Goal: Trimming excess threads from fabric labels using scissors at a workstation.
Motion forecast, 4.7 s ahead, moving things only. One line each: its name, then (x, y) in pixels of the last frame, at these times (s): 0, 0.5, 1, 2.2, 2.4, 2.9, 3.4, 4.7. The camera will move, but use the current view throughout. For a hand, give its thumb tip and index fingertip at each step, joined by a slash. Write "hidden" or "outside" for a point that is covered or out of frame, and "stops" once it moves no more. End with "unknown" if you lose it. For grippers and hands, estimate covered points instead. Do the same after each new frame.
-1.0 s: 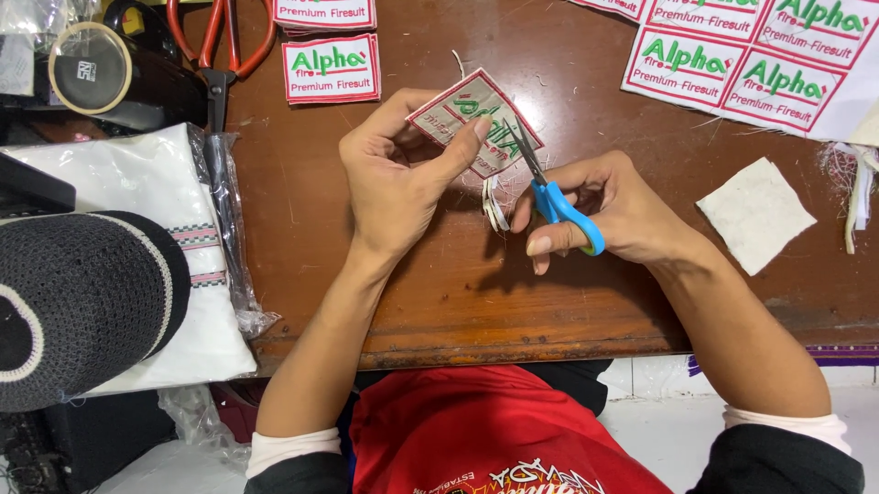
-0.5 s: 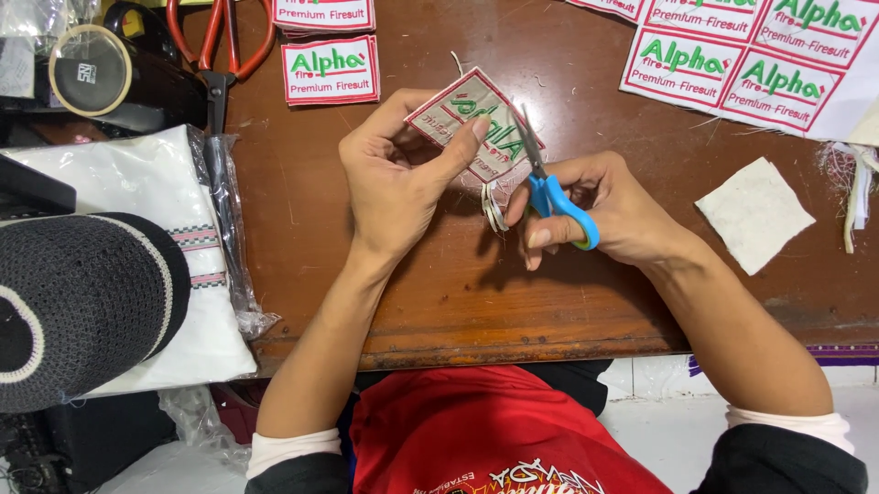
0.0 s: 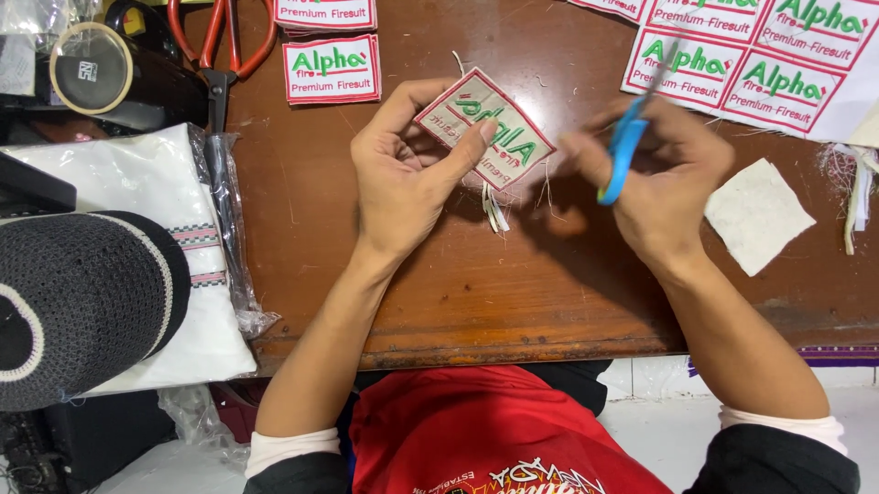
small blue-handled scissors: (633, 123) (616, 128) (592, 151) (581, 148) (573, 155) (584, 198) (550, 188) (690, 71)
red-bordered Alpha fabric label: (483, 130) (522, 144) (530, 122) (523, 132) (512, 135) (517, 132) (508, 132) (580, 79)
left hand: (492, 132)/(470, 94) (525, 147)/(499, 108) (536, 154)/(544, 134) (531, 167)/(535, 149) (525, 174)/(526, 161) (503, 134)/(501, 129) (492, 132)/(490, 126) (500, 152)/(498, 168)
right hand: (562, 137)/(591, 126) (549, 156)/(580, 133) (553, 161)/(577, 135) (546, 151)/(569, 134) (554, 156)/(565, 139) (562, 264)/(550, 217) (524, 245)/(524, 225) (616, 93)/(639, 123)

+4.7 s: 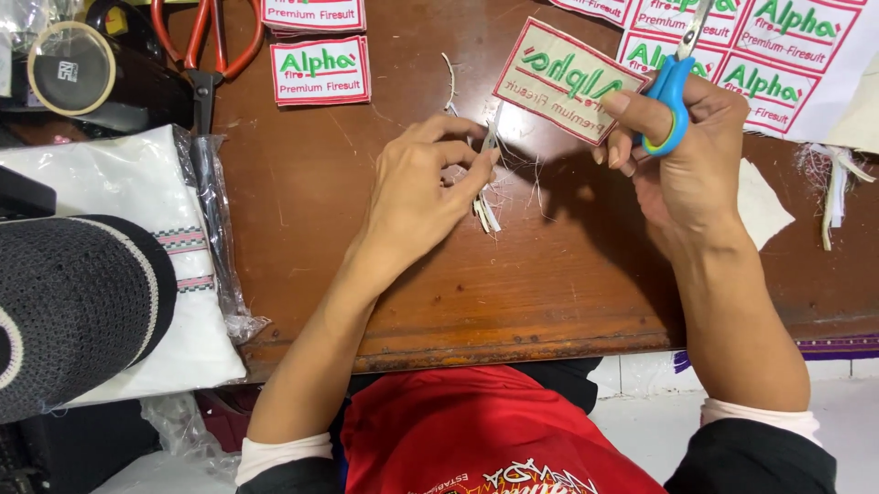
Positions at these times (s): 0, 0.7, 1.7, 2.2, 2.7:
small blue-handled scissors: (676, 75) (634, 101) (610, 130) (604, 132) (615, 121)
red-bordered Alpha fabric label: (570, 82) (532, 135) (547, 124) (536, 129) (539, 123)
left hand: (492, 154)/(490, 170) (528, 182)/(520, 126) (523, 139)/(521, 125) (516, 137)/(511, 143) (507, 166)/(494, 132)
right hand: (605, 97)/(628, 125) (569, 132)/(584, 153) (548, 157)/(576, 188) (542, 158)/(577, 191) (553, 143)/(583, 182)

